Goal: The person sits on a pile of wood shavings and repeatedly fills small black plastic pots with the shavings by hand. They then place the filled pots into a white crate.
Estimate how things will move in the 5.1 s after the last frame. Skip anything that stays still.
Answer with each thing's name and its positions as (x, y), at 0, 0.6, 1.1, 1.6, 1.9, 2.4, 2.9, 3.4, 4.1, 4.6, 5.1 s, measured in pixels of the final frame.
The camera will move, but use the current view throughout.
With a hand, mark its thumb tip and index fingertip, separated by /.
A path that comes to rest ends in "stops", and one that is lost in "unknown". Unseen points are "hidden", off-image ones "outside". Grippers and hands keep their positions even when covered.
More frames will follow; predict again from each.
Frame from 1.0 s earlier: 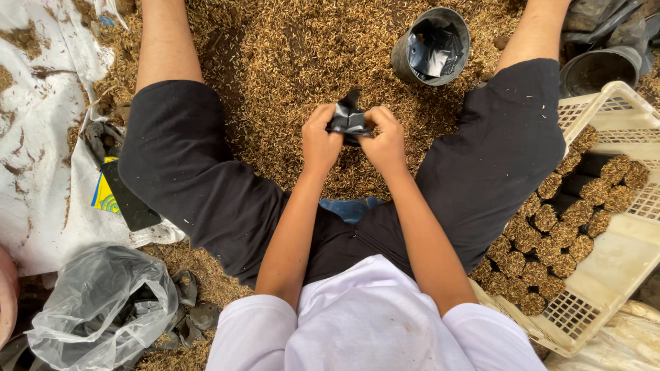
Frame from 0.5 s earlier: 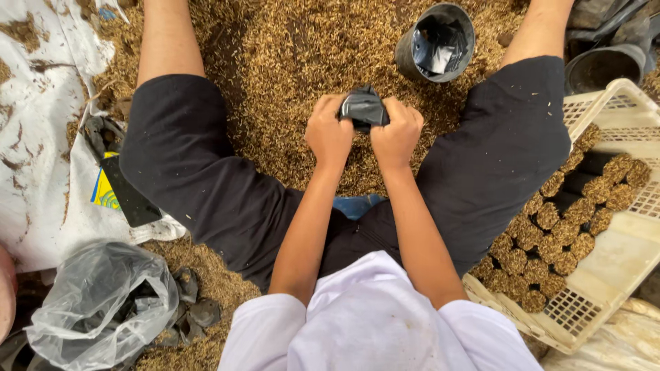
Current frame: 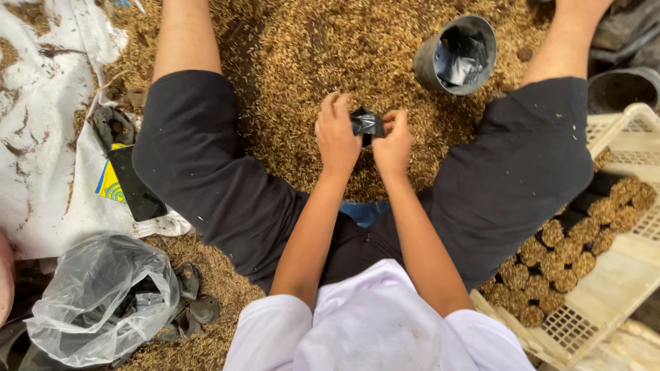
small black plastic bag pot: (366, 125) (294, 65) (288, 73) (334, 113) (349, 125) (351, 125) (333, 105) (368, 122) (356, 126) (353, 124) (347, 126)
left hand: (350, 124)/(350, 108) (281, 67)/(280, 49) (273, 73)/(277, 62) (319, 108)/(327, 94) (337, 127)/(342, 107) (340, 134)/(341, 111) (322, 120)/(319, 92) (361, 133)/(365, 105) (348, 135)/(350, 109) (356, 125)/(347, 104) (335, 127)/(335, 112)
right hand: (377, 128)/(387, 120) (341, 129)/(330, 122) (319, 45)/(319, 11) (352, 147)/(336, 133) (363, 107)/(366, 95) (371, 146)/(396, 132) (348, 150)/(347, 120) (389, 109)/(387, 104) (370, 121)/(377, 116) (432, 100)/(442, 96) (364, 125)/(371, 120)

